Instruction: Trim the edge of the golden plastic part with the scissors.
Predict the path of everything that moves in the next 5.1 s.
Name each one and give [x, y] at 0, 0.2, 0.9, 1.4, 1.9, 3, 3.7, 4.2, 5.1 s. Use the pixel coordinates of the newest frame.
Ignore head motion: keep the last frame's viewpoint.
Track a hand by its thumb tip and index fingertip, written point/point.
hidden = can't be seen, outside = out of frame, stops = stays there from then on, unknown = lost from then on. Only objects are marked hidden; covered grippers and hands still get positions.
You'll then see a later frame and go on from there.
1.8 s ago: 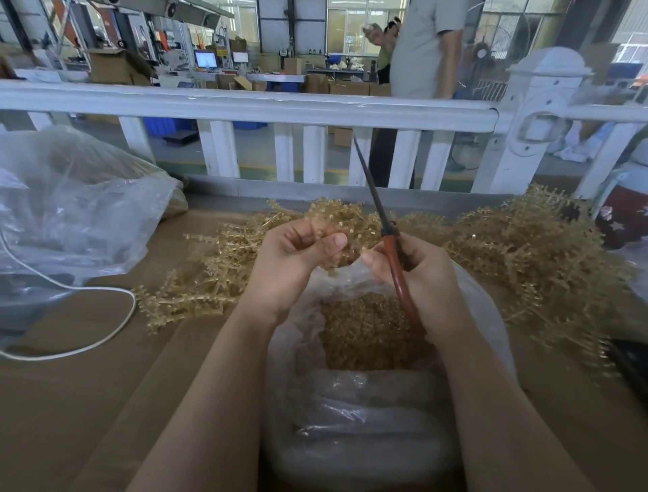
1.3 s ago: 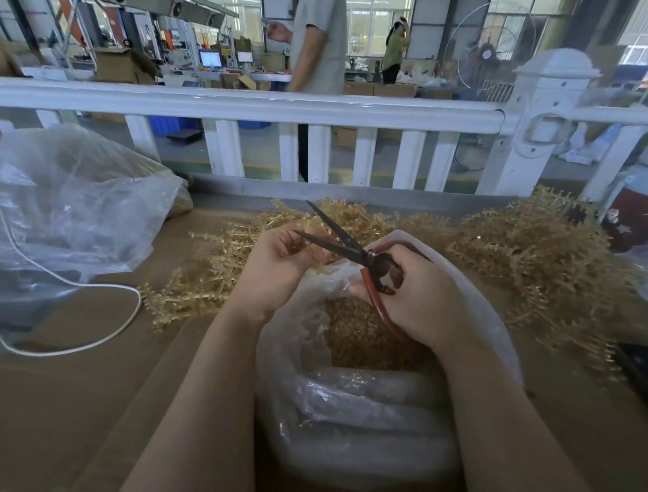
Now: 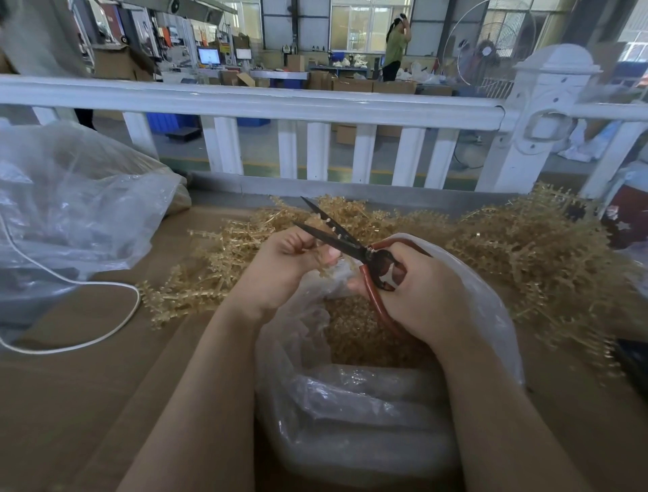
red-handled scissors: [371, 257] [372, 254] [373, 254] [375, 253] [376, 252] [372, 253] [372, 252] [371, 251] [388, 234]
golden plastic sprig: [329, 248] [334, 247] [335, 247] [336, 245] [341, 245] [341, 249] [341, 253] [342, 256] [351, 260]
left hand: [339, 251]/[345, 249] [336, 245]/[345, 245] [336, 240]/[342, 241] [334, 238]/[343, 234] [332, 231]/[339, 238] [324, 226]/[333, 228] [325, 231]/[338, 226] [332, 236]/[346, 229] [343, 242]/[347, 246]
right hand: [350, 274]/[368, 262] [349, 276]/[369, 265] [349, 277]/[370, 267] [351, 274]/[371, 261] [354, 271]/[372, 261] [350, 274]/[365, 258] [350, 270]/[368, 262] [362, 261]/[369, 261] [365, 256]/[366, 267]

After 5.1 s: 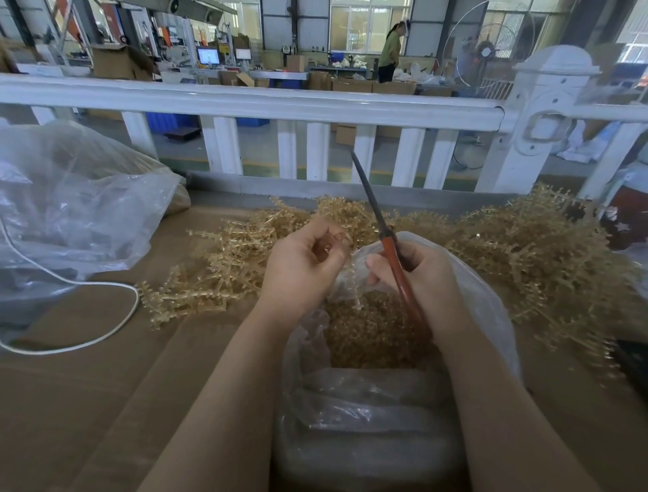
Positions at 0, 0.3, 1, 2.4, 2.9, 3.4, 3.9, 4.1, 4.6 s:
red-handled scissors: [387, 234] [390, 230] [425, 216] [369, 253] stops
golden plastic sprig: [350, 261] [358, 254] [359, 241] [312, 214] [310, 212] [314, 212] [315, 214] stops
left hand: [342, 243]/[346, 247] [355, 239]/[352, 226] [354, 265]/[346, 234] [326, 235]/[331, 225] [326, 238]/[330, 231] [327, 239]/[329, 233] [334, 243]/[334, 239] stops
right hand: [364, 256]/[365, 267] [364, 260]/[365, 262] [391, 243]/[384, 255] [347, 279]/[369, 257] [346, 275]/[370, 261] [348, 271]/[375, 260] [347, 272]/[373, 267] [348, 271]/[373, 269] [351, 273]/[371, 261]

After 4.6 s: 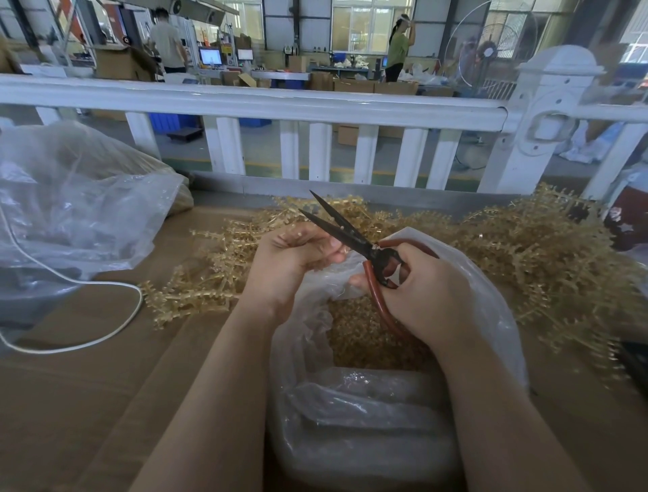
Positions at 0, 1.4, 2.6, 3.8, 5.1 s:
golden plastic sprig: [320, 218] [317, 218] [316, 223] [336, 243] [335, 238]
left hand: [340, 244]/[341, 238] [335, 238]/[340, 241] [326, 225]/[333, 221] [338, 242]/[337, 243] [330, 228]/[337, 231]

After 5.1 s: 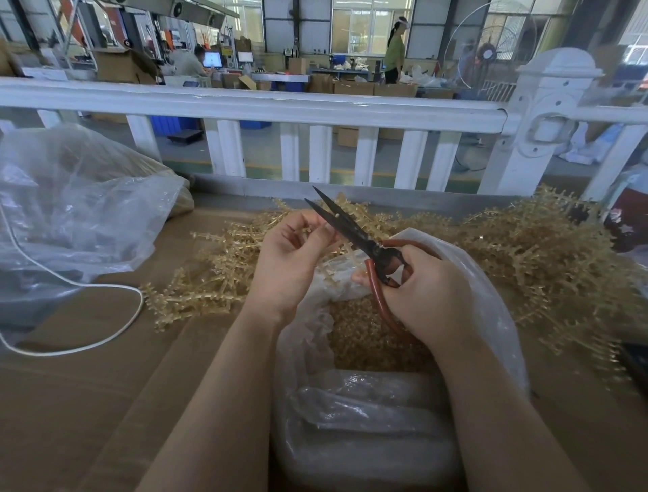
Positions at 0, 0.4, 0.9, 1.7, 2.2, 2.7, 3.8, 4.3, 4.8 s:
red-handled scissors: [378, 253] [379, 253] [378, 251] [409, 224] [405, 223] [382, 246] [374, 254] stops
golden plastic sprig: [336, 238] [338, 236] [337, 233] [373, 245] [364, 237] [327, 218] [321, 216] stops
left hand: [331, 229]/[338, 232] [331, 229]/[337, 228] [326, 229]/[333, 229] [375, 277]/[365, 257] [369, 259]/[372, 265] [338, 229]/[347, 234] [330, 230]/[339, 230] [328, 234]/[332, 239] [332, 233]/[338, 236]
right hand: [360, 269]/[379, 268] [357, 265]/[382, 271] [368, 261]/[375, 260] [383, 244]/[384, 257] [378, 243]/[380, 255] [355, 267]/[377, 259] [351, 272]/[371, 265] [356, 270]/[374, 262] [355, 269]/[375, 268]

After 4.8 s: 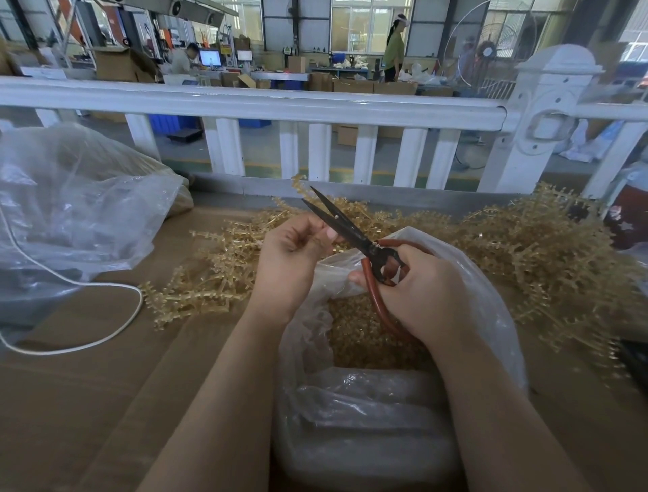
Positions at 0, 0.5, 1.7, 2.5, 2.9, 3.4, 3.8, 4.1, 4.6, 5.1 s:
golden plastic sprig: [321, 212] [323, 213] [340, 224] [327, 221] [326, 222] [325, 222] [324, 222] [324, 222] [325, 222] [338, 224]
left hand: [331, 232]/[337, 235] [333, 233]/[341, 234] [344, 230]/[348, 245] [328, 225]/[339, 229] [326, 229]/[335, 237] [324, 229]/[332, 239] [325, 228]/[334, 232] [327, 226]/[333, 234] [326, 227]/[333, 236] [331, 232]/[339, 235]

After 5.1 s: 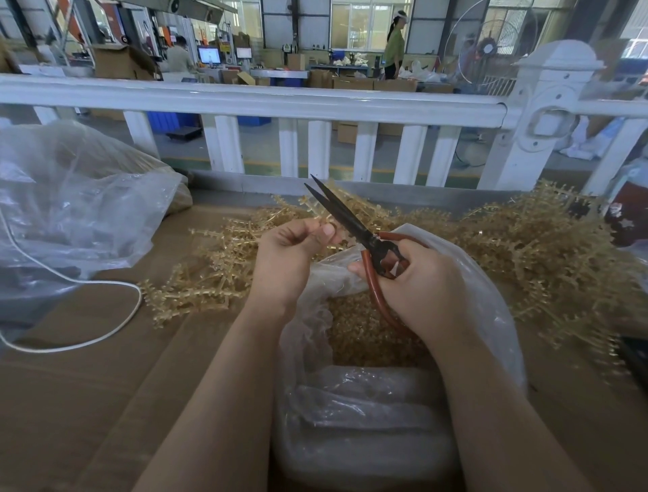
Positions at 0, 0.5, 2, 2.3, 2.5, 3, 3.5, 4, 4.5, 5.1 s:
red-handled scissors: [373, 243] [383, 228] [369, 242] [366, 244] [368, 240] [365, 252] [364, 249] stops
golden plastic sprig: [337, 221] [352, 234] [337, 236] [335, 235] [331, 233] [320, 235] [331, 241] [332, 241] [333, 239] [328, 235]
left hand: [330, 229]/[337, 232] [352, 245]/[352, 248] [326, 229]/[328, 230] [325, 227]/[328, 232] [316, 223]/[320, 228] [311, 228]/[321, 225] [316, 231]/[328, 229] [317, 227]/[331, 220] [321, 228]/[330, 223] [321, 220]/[330, 224]
right hand: [352, 263]/[377, 267] [367, 247]/[372, 248] [361, 253]/[367, 263] [363, 254]/[368, 263] [348, 259]/[366, 256] [341, 273]/[372, 263] [341, 269]/[373, 269] [339, 272]/[367, 267] [346, 269]/[371, 265] [343, 269]/[377, 269]

